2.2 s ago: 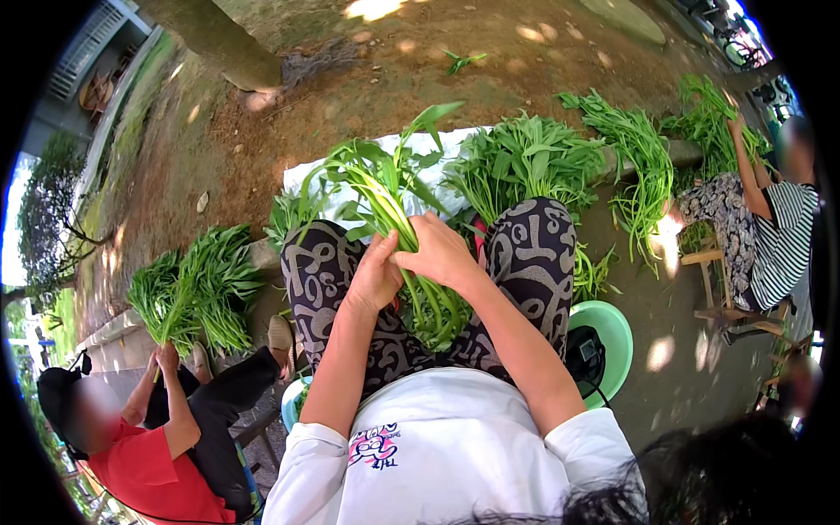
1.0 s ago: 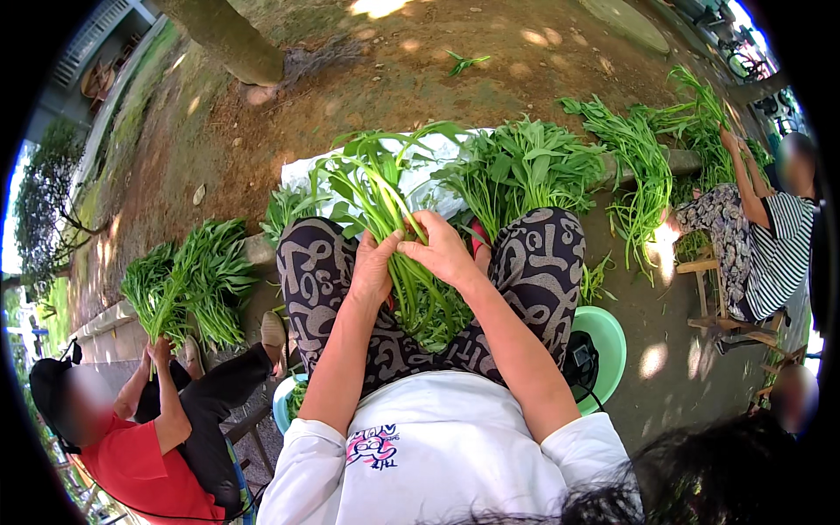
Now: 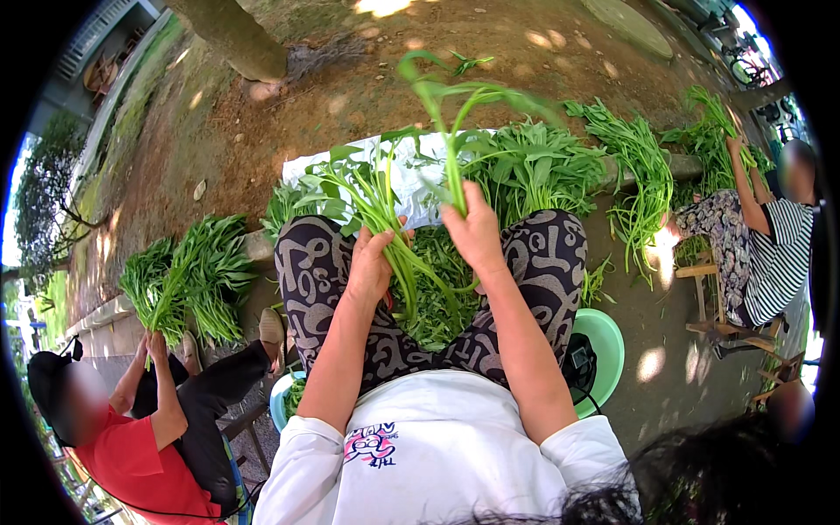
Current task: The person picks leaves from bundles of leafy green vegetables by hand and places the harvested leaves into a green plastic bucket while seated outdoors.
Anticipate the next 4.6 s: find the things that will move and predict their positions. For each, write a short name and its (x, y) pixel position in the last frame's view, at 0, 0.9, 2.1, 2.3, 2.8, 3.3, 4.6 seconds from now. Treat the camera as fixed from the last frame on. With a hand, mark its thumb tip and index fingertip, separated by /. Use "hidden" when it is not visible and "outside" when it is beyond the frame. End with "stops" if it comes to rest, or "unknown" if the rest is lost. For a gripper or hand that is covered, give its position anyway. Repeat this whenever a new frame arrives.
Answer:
bunch of leafy green stalks: (390, 220) (399, 212) (452, 194) (487, 188) (412, 210) stops
left hand: (391, 232)/(389, 216) (400, 231)/(399, 218) (402, 252)/(399, 233) (397, 248)/(392, 231) (403, 239)/(399, 221) stops
right hand: (447, 205)/(451, 193) (423, 228)/(430, 221) (448, 202)/(458, 193) (472, 189)/(481, 183) (417, 223)/(421, 217) (412, 229)/(412, 224) (410, 230)/(405, 219)

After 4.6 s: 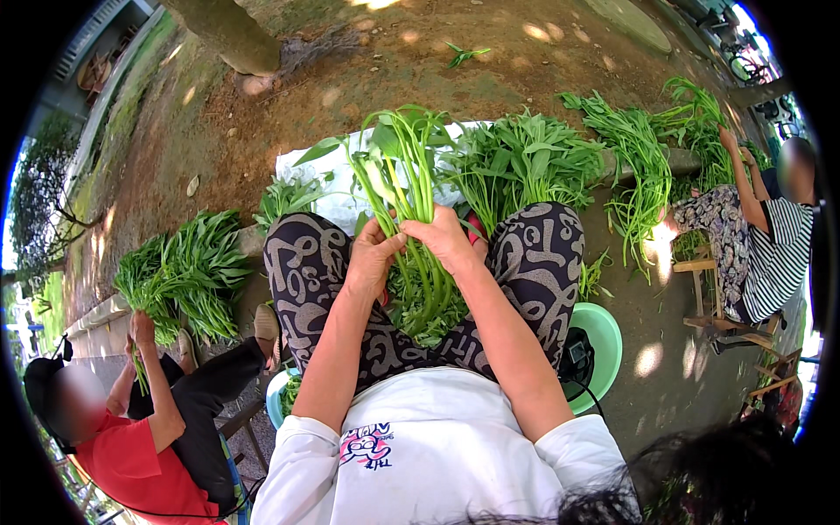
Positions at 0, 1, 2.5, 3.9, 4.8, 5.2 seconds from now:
bunch of leafy green stalks: (411, 206) (425, 199) (424, 196) (393, 214) (384, 222) (382, 216)
left hand: (403, 234)/(394, 213) (412, 240)/(406, 219) (423, 243)/(413, 221) (384, 221)/(389, 215) (379, 226)/(379, 219) (386, 224)/(385, 217)
right hand: (405, 224)/(400, 213) (408, 211)/(417, 197) (407, 211)/(411, 191) (397, 235)/(401, 218) (407, 218)/(408, 220) (396, 232)/(396, 224)

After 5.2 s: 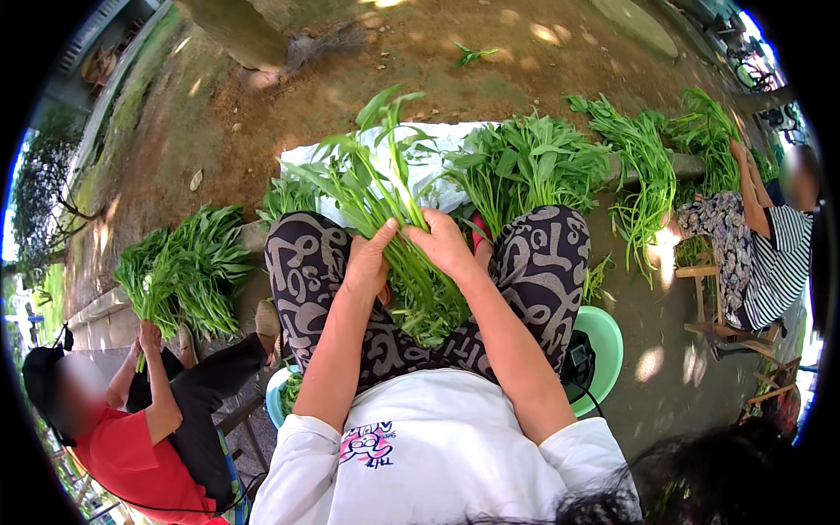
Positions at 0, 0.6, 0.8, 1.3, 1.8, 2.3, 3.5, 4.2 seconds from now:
bunch of leafy green stalks: (390, 213) (384, 208) (386, 209) (378, 212) (381, 205) (409, 185) (296, 190) (255, 201)
left hand: (394, 221)/(393, 214) (395, 228)/(394, 217) (398, 225)/(398, 213) (397, 227)/(394, 218) (397, 209)/(399, 206) (424, 192)/(407, 180) (307, 202)/(305, 205) (273, 215)/(245, 214)
right hand: (404, 229)/(405, 221) (420, 212)/(420, 203) (414, 219)/(414, 218) (432, 206)/(434, 189) (402, 236)/(409, 214) (410, 233)/(424, 222) (426, 216)/(433, 193) (420, 214)/(421, 196)

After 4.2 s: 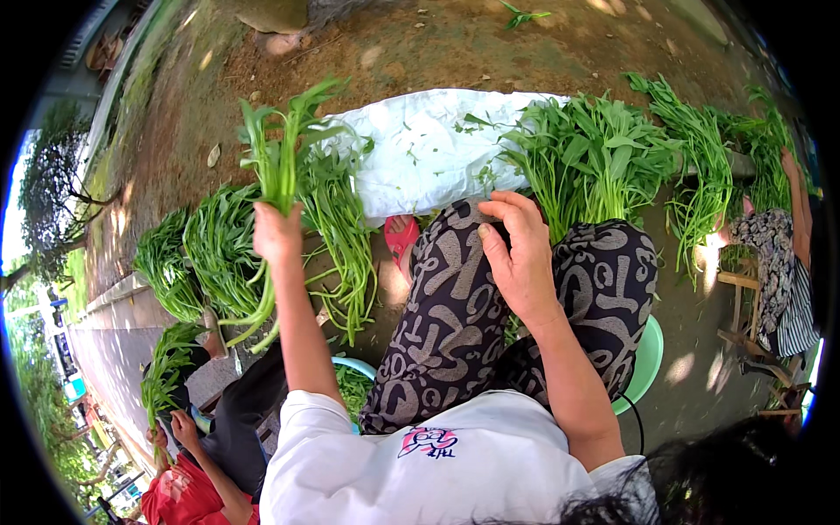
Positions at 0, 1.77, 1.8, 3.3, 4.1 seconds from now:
bunch of leafy green stalks: (278, 190) (338, 183) stops
bunch of leafy green stalks: (609, 188) (616, 206) (614, 206) (717, 164) (508, 190)
left hand: (300, 206)/(268, 207) (454, 225)/(440, 202) (458, 225)/(445, 203) (466, 222)/(455, 200) (480, 225)/(478, 204)
right hand: (486, 231)/(489, 209) (601, 204)/(617, 196) (597, 207)/(615, 198) (689, 146)/(700, 139) (489, 215)/(495, 195)

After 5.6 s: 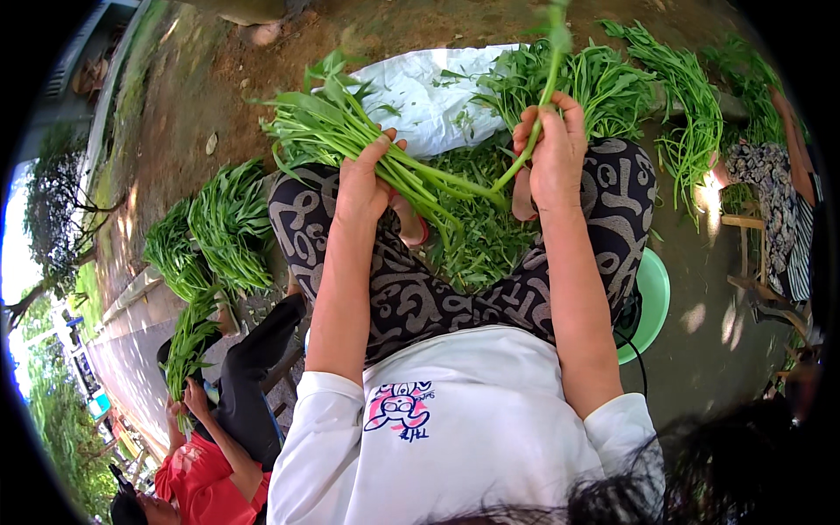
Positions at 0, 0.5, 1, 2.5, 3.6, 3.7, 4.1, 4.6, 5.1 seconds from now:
bunch of leafy green stalks: (375, 150) (406, 157) (410, 154) (380, 155) (400, 151) (393, 153) (412, 149) stops
left hand: (384, 137)/(379, 128) (415, 151)/(416, 134) (416, 153)/(413, 134) (391, 143)/(387, 135) (412, 150)/(411, 140) (409, 149)/(407, 139) (419, 147)/(417, 138) (405, 147)/(406, 138) (410, 151)/(410, 142)
right hand: (545, 108)/(542, 98) (446, 153)/(441, 147) (443, 156)/(444, 156) (533, 104)/(536, 103) (465, 131)/(461, 125) (485, 113)/(479, 108) (423, 173)/(420, 155) (423, 164)/(437, 151) (450, 149)/(453, 142)

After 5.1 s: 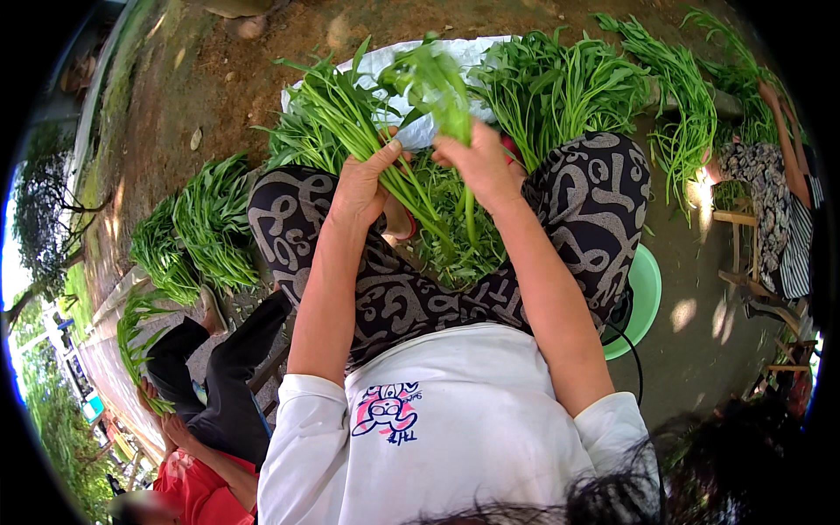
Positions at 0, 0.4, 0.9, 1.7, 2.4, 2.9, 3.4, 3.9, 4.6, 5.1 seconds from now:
bunch of leafy green stalks: (396, 144) (398, 140) (425, 136) (421, 133) (413, 138) (428, 136) (427, 131) (422, 132) (411, 144) (431, 133)
left hand: (396, 144)/(395, 134) (401, 141)/(399, 132) (401, 147)/(400, 135) (388, 149)/(386, 134) (402, 149)/(399, 136) (398, 150)/(394, 133) (408, 159)/(417, 144) (407, 155)/(407, 144) (400, 151)/(402, 139) (399, 152)/(400, 140)
right hand: (438, 142)/(441, 134) (408, 172)/(416, 150) (445, 134)/(448, 116) (450, 136)/(452, 125) (429, 157)/(431, 146) (453, 130)/(459, 125) (432, 141)/(439, 126) (439, 146)/(441, 130) (411, 170)/(423, 145) (445, 137)/(455, 120)

